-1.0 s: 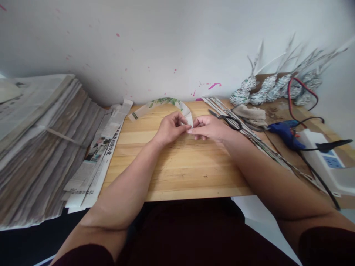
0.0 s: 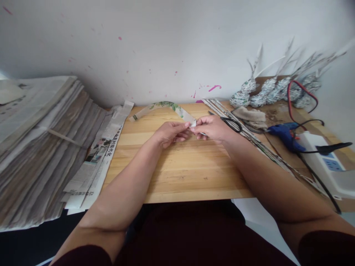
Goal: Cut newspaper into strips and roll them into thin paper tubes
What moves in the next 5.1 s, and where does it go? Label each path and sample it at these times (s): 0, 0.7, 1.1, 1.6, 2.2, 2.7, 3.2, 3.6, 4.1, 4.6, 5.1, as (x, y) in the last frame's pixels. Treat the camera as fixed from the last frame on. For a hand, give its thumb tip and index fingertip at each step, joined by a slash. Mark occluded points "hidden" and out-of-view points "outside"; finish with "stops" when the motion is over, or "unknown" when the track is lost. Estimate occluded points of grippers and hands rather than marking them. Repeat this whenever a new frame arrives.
partly rolled newspaper strip with green print: (187, 116) (184, 111) (183, 110) (183, 110) (182, 109) (184, 110) (184, 111) (186, 112) (185, 111) (185, 111) (183, 114)
left hand: (191, 120)/(189, 129) (190, 119)/(188, 122) (186, 118)/(186, 120) (185, 117)/(184, 122) (184, 115)/(183, 119) stops
right hand: (190, 130)/(196, 130) (189, 128)/(192, 126) (188, 127)/(191, 128) (189, 126)/(190, 129) (187, 127)/(191, 130) (188, 125)/(192, 133) (186, 128)/(191, 132) (189, 128)/(193, 134) (190, 129)/(193, 136) (189, 129)/(191, 134) (189, 128)/(191, 133)

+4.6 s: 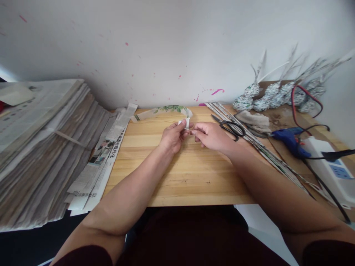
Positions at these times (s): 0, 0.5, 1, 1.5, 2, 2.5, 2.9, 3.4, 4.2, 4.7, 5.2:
left hand: (185, 120)/(187, 123) (185, 118)/(186, 123) (186, 118)/(183, 123) (188, 121)/(186, 125) (183, 116)/(181, 116) (190, 130)/(192, 121) (194, 129)/(190, 124) (196, 130)/(188, 122) (194, 130)/(196, 131) (194, 131)/(194, 132) (194, 127)/(188, 121)
right hand: (192, 132)/(194, 137) (192, 131)/(194, 137) (193, 130)/(194, 134) (193, 132)/(193, 135) (192, 135)/(193, 138) (195, 128)/(195, 131) (195, 130)/(195, 134) (197, 128)/(199, 130) (197, 133)/(197, 132) stops

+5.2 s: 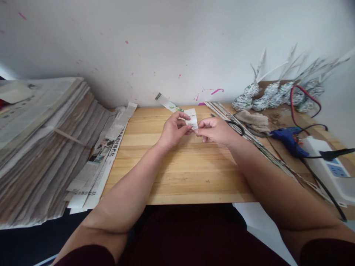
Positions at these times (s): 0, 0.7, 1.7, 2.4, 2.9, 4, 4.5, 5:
left hand: (194, 126)/(188, 120) (195, 128)/(193, 128) (191, 130)/(190, 126) (190, 128)/(190, 125) (192, 121)/(189, 125) (189, 119)/(187, 121) (195, 123)/(190, 124) (190, 125)/(184, 128)
right hand: (193, 132)/(198, 133) (194, 129)/(199, 130) (191, 133)/(195, 132) (191, 129)/(194, 130) (192, 129)/(193, 128) (193, 128)/(195, 132) (191, 130)/(190, 131) (194, 130)/(193, 129)

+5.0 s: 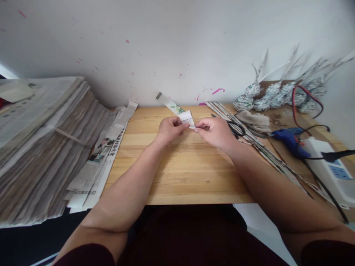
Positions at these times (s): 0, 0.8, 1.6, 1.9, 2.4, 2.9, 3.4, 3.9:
left hand: (191, 125)/(184, 128) (188, 128)/(190, 123) (194, 124)/(192, 125) (190, 122)/(189, 123) stops
right hand: (195, 130)/(194, 129) (196, 128)/(195, 127) (193, 130)/(193, 133) (193, 129)/(194, 132) (193, 128)/(197, 135) (194, 130)/(195, 139) (193, 130)/(194, 139) (193, 129)/(198, 137)

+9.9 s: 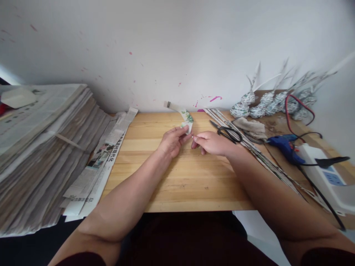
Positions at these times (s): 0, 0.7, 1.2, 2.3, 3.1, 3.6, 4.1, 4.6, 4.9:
left hand: (187, 127)/(186, 129) (188, 126)/(186, 127) (186, 125)/(184, 127) (185, 124)/(184, 126) (187, 126)/(188, 126) (192, 128)/(190, 129) (184, 125)/(184, 125) (195, 139)/(195, 135) (195, 138)/(194, 135)
right hand: (193, 138)/(193, 147) (193, 138)/(194, 144) (191, 138)/(191, 145) (190, 139)/(193, 144) (192, 135)/(192, 143) (191, 135)/(194, 139) stops

